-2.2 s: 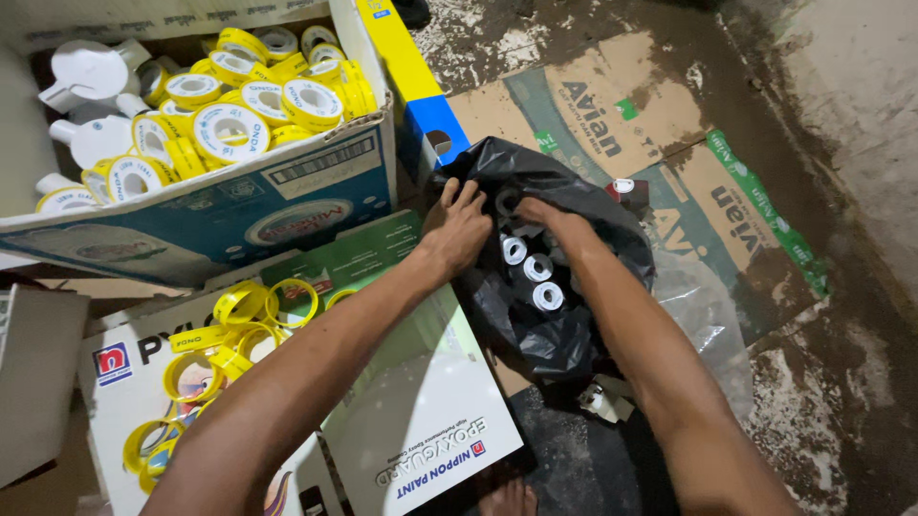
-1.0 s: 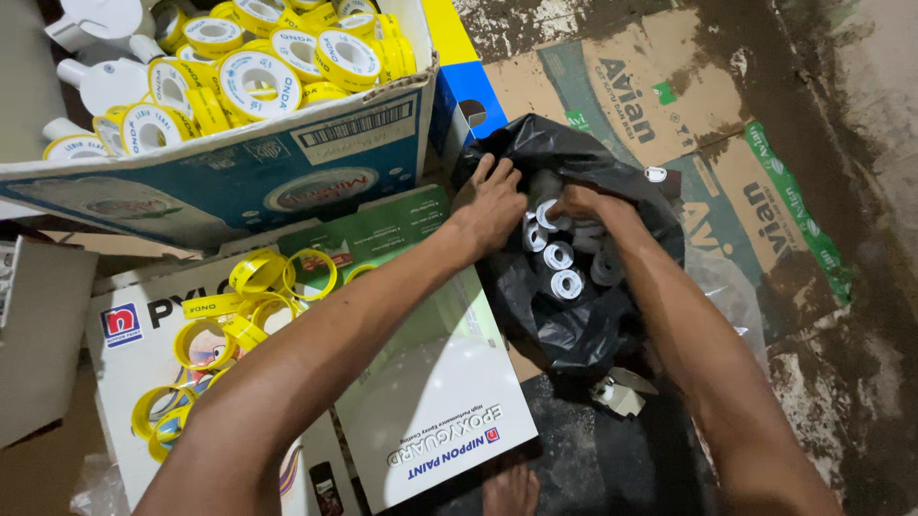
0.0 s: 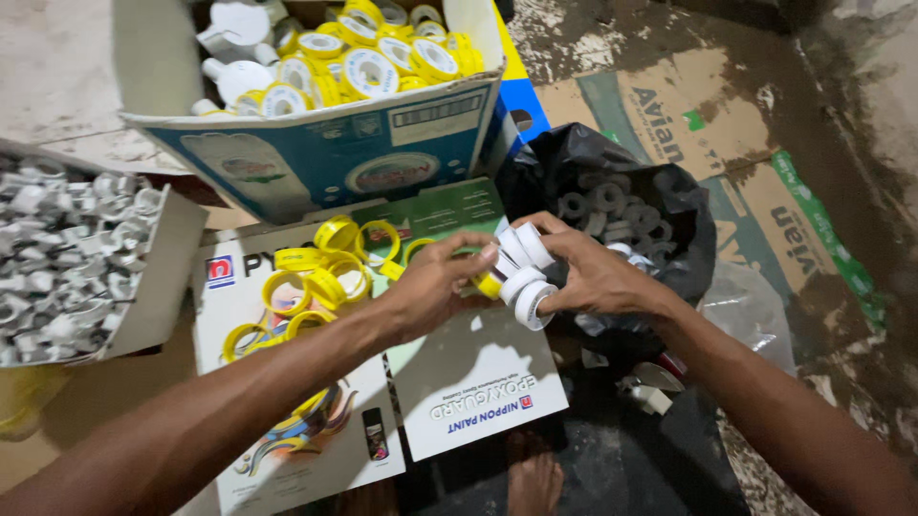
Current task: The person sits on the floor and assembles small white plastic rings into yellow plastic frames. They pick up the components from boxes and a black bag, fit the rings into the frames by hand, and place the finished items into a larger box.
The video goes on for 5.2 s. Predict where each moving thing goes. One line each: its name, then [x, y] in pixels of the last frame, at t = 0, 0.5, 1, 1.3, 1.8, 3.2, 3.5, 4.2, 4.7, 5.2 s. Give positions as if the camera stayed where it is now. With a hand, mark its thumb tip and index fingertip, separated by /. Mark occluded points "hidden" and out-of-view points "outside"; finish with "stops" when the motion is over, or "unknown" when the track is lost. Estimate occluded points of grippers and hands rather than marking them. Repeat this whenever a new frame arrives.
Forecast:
tape roll in yellow frame: [489, 281] [441, 307] [442, 364] [434, 366] [422, 357] stops
bunch of white tape spools: [526, 272] [498, 258] [479, 241] [483, 245] [484, 254] [483, 247] stops
stack of white tape spools: hidden hidden hidden hidden hidden hidden hidden [592, 282] [596, 260] [586, 260]
left hand: [497, 252]/[500, 238] [444, 308]/[462, 282] [464, 369]/[467, 346] [461, 367]/[462, 347] [447, 366]/[434, 351] [442, 364]/[435, 350] [444, 370]/[436, 356] stops
right hand: [530, 307]/[512, 271] [511, 296]/[511, 255] [494, 275]/[482, 236] [499, 274]/[484, 237] [506, 277]/[479, 236] [499, 274]/[497, 200] [498, 268]/[496, 200] [591, 301]/[606, 298] [589, 276]/[609, 251] [587, 276]/[593, 251]

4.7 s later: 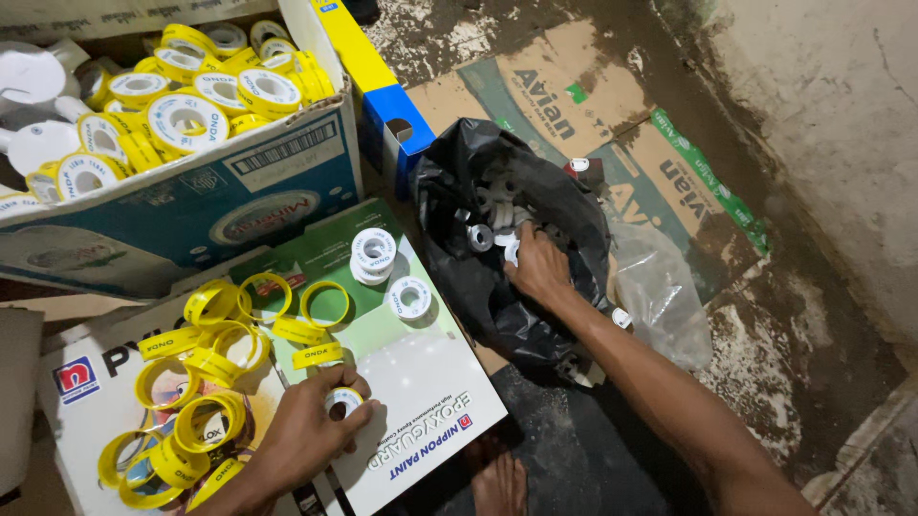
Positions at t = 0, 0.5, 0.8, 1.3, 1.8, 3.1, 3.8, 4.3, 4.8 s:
stack of white tape spools: [512, 249] [503, 250] [500, 244] [488, 246] [411, 300] stops
stack of white tape spools: hidden hidden hidden hidden hidden [480, 233] [484, 242] [492, 237] [520, 220]
right hand: [508, 267]/[521, 239] [507, 266]/[507, 240] [493, 261]/[501, 231] [485, 258]/[493, 230] [413, 322]/[404, 267] [488, 257]/[500, 226] [478, 265]/[494, 246] [492, 251]/[507, 237] [526, 207]/[529, 196]

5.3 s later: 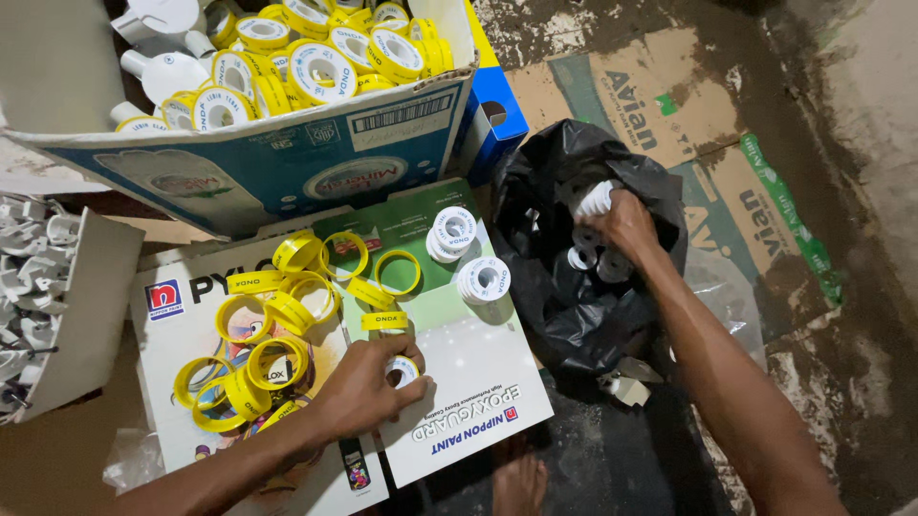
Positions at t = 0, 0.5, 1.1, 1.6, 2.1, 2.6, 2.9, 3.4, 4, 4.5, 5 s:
stack of white tape spools: [595, 204] [506, 330] [497, 329] stops
stack of white tape spools: hidden hidden hidden hidden hidden hidden hidden hidden [530, 213] [537, 190] [553, 189]
right hand: [585, 224]/[601, 215] [511, 360]/[527, 346] [510, 364]/[499, 338] [550, 326]/[542, 303] [575, 217]/[574, 202] [568, 201]/[576, 172] [576, 190]/[578, 178] [565, 178]/[567, 170] [539, 218]/[532, 199] [542, 205]/[523, 193] [557, 196]/[558, 181]

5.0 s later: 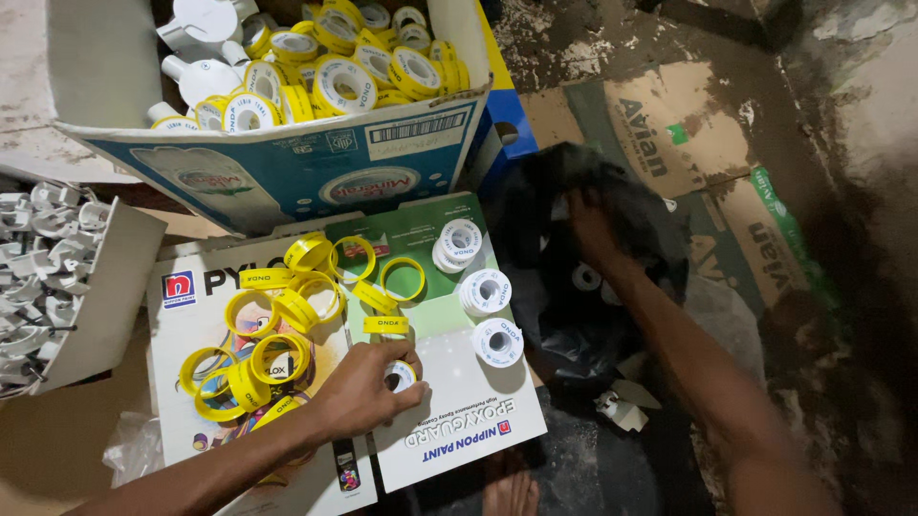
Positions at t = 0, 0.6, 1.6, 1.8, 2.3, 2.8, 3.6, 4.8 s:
tape roll in yellow frame: [399, 377] [399, 377] [390, 379] [384, 408] [374, 448] [370, 463] [366, 464] [361, 464]
stack of white tape spools: [561, 209] [548, 220] [527, 395] [502, 396] [501, 401] [506, 397] [506, 390] [465, 415]
left hand: [421, 389]/[414, 384] [420, 390]/[412, 386] [418, 395]/[409, 387] [414, 413]/[409, 409] [387, 429]/[392, 424] [383, 441]/[390, 435] [383, 441]/[387, 437] [378, 441]/[382, 438]
right hand: [564, 216]/[566, 201] [548, 233]/[557, 204] [546, 405]/[507, 369] [528, 400]/[468, 387] [523, 406]/[469, 392] [520, 408]/[492, 379] [518, 411]/[489, 366] [485, 425]/[441, 391]

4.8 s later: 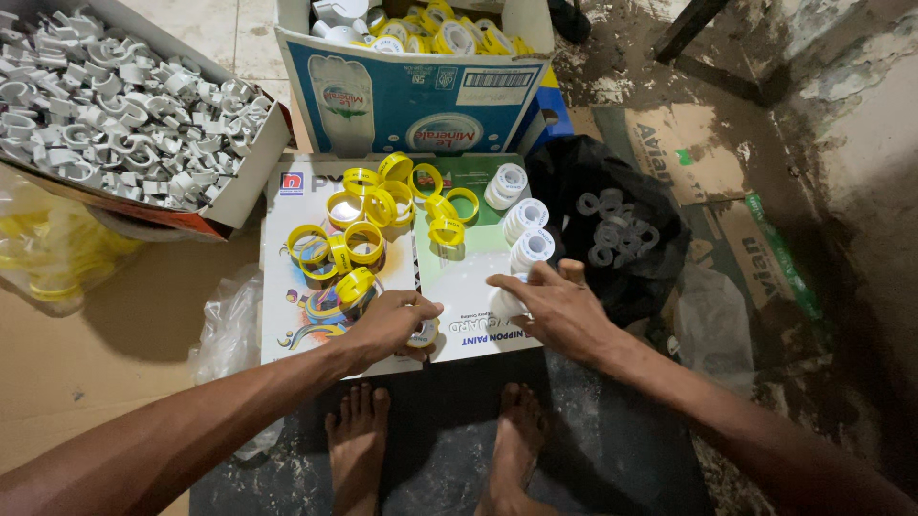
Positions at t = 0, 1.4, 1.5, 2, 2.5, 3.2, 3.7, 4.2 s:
tape roll in yellow frame: [420, 331] [444, 190] [454, 120] [458, 26] hidden hidden hidden hidden
stack of white tape spools: [509, 301] [481, 287] stops
yellow plastic ring frame: [446, 232] [446, 232] [446, 232] [446, 232] [446, 232] [438, 240] [437, 252] [420, 251]
white tape spool: hidden [488, 282] [488, 282] [488, 282] [488, 282] [487, 282] [486, 282] [483, 254]
left hand: [438, 310]/[438, 317] [435, 246]/[421, 243] [427, 276]/[424, 275] [403, 279]/[410, 270] [420, 269]/[425, 269] [425, 240]/[431, 244] [437, 250]/[433, 250] [445, 262]/[439, 243]
right hand: [522, 318]/[494, 277] [463, 187]/[455, 170] [473, 122]/[470, 113] [443, 13]/[454, 4] [463, 244]/[456, 216] [461, 263]/[457, 246] [487, 300]/[472, 259] [475, 276]/[472, 228]

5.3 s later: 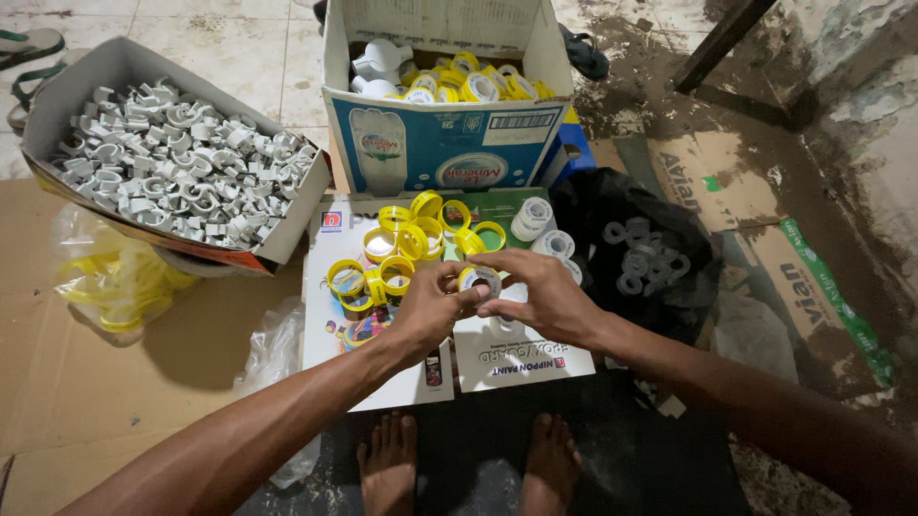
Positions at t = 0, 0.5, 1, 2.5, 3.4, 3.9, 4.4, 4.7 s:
yellow plastic ring frame: hidden hidden hidden hidden [441, 298] [463, 287] [474, 276] [476, 281]
white tape spool: hidden [508, 310] [508, 310] [508, 310] [505, 313] [482, 285] stops
left hand: [493, 287]/[483, 268] [487, 274]/[482, 261] [485, 270]/[478, 252] [413, 335]/[435, 315] [446, 295]/[445, 276] [452, 267]/[467, 268] [494, 281]/[493, 260] [491, 288]/[488, 263]
right hand: [480, 306]/[469, 255] [489, 263]/[484, 249] [488, 271]/[481, 249] [478, 48]/[491, 33] [514, 328]/[494, 300] [478, 308]/[476, 257] [478, 294]/[474, 240] [484, 262]/[480, 254]

